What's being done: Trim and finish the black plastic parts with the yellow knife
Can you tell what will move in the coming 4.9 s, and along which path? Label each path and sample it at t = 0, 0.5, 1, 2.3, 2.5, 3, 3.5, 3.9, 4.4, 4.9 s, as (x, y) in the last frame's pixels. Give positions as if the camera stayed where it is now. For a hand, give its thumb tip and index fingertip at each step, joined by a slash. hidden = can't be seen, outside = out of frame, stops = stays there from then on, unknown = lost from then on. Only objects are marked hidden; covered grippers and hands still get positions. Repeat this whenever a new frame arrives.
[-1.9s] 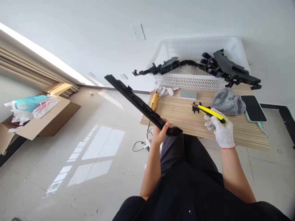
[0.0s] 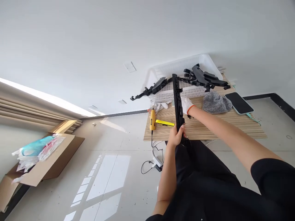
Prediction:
long straight black plastic part: (178, 109) (175, 109) (176, 117) (184, 137) (187, 132) (186, 129) (184, 129) (183, 130) (183, 134) (183, 134)
yellow utility knife: (165, 123) (165, 123) (165, 123) (165, 123) (165, 123) (166, 121) (161, 117) stops
grey and white sanding block: hidden hidden hidden (188, 109) (187, 106) (187, 106) (189, 101) (181, 108) (180, 107) (182, 104)
left hand: (183, 124)/(185, 124) (183, 129)/(185, 129) (181, 136)/(184, 137) (183, 142)/(184, 147) (189, 140)/(189, 143) (167, 123)/(165, 118) (187, 125)/(182, 116) (184, 126)/(184, 118) (184, 127)/(186, 121) (184, 128)/(186, 121)
right hand: (175, 105)/(175, 101) (176, 104)/(177, 103) (179, 98)/(182, 98) (186, 99)/(190, 102) (185, 102)/(189, 101) (182, 107)/(186, 103) (188, 102)/(190, 93) (185, 111)/(182, 106) (185, 110)/(180, 104) (184, 107)/(185, 101)

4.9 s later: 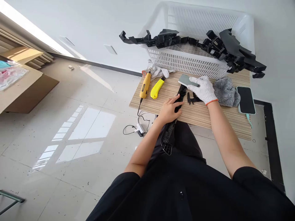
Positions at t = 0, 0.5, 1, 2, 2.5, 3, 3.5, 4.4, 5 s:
long straight black plastic part: (175, 114) (175, 114) (175, 111) (175, 95) (173, 103) (176, 102) stops
grey and white sanding block: (187, 81) (188, 82) (188, 81) (186, 87) (185, 90) (182, 90) (179, 89) (175, 91) (175, 91)
left hand: (179, 109)/(184, 103) (178, 109)/(183, 103) (178, 109)/(183, 102) (180, 102)/(172, 86) (176, 150)/(178, 124) (182, 129)/(180, 117) (179, 122)/(180, 118) (177, 121)/(180, 117) (176, 121)/(180, 117)
right hand: (188, 86)/(191, 80) (188, 87)/(190, 81) (191, 87)/(190, 79) (189, 85)/(192, 86) (187, 80)/(189, 87) unknown

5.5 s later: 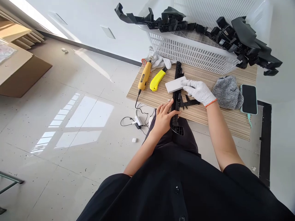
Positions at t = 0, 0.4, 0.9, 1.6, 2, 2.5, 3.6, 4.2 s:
grey and white sanding block: (176, 85) (177, 85) (191, 80) (189, 78) (188, 80) (189, 77) (181, 84) (181, 82)
left hand: (175, 117)/(179, 113) (174, 117)/(179, 112) (174, 116)/(179, 113) (174, 117)/(179, 113) (174, 117)/(179, 113) (169, 118)/(179, 112) (173, 121)/(181, 116) (171, 119)/(178, 117)
right hand: (184, 87)/(181, 83) (185, 87)/(182, 83) (196, 82)/(196, 75) (194, 79)/(194, 73) (194, 79)/(194, 73) (191, 84)/(196, 68) (187, 81)/(189, 74) (187, 82)/(190, 74)

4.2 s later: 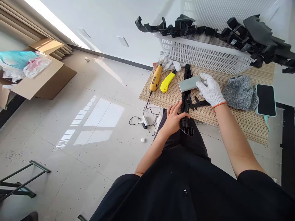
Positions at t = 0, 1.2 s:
grey and white sanding block: (190, 83) (198, 81)
left hand: (180, 119)/(187, 118) (192, 139)/(189, 118)
right hand: (196, 83)/(199, 75) (205, 76)/(205, 69)

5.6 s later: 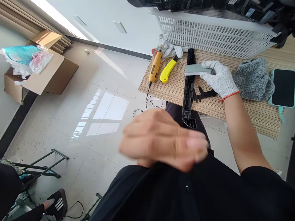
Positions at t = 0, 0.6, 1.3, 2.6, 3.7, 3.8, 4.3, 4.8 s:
grey and white sanding block: (197, 69) (197, 70) (197, 70) (198, 75) (200, 78) (200, 78) (194, 83) (192, 83)
left hand: (188, 129)/(175, 123) (190, 109)/(191, 113) (185, 106)/(181, 110) (170, 109)/(174, 109) (178, 97)/(179, 90) (181, 95)/(180, 86) (188, 98)/(180, 84) (188, 96)/(181, 84)
right hand: (199, 75)/(201, 66) (200, 75)/(200, 68) (200, 77)/(201, 66) (201, 71)/(208, 77) (210, 68)/(204, 65) (208, 70)/(203, 65) (199, 74)/(194, 68) (198, 75)/(194, 69)

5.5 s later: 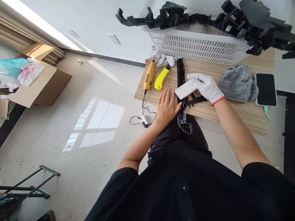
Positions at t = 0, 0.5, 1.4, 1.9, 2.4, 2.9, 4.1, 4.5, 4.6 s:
long straight black plastic part: (182, 99) (182, 99) (182, 99) (180, 97) (184, 96) (184, 92) (178, 94) stops
grey and white sanding block: (186, 89) (185, 87) (187, 79) (186, 83) (185, 92) (185, 92) (206, 111) (198, 110) (195, 109)
left hand: (182, 102)/(175, 91) (182, 102)/(176, 92) (175, 101)/(174, 101) (176, 119)/(187, 116) (185, 122)/(196, 120) (185, 121)/(188, 122) (188, 121)/(188, 120) (197, 123)/(193, 119) (197, 123)/(193, 121)
right hand: (192, 79)/(187, 76) (189, 80)/(185, 77) (188, 83)/(191, 73) (188, 81)/(190, 83) (188, 81)/(186, 77) (190, 83)/(189, 80) (213, 111)/(211, 107) unknown

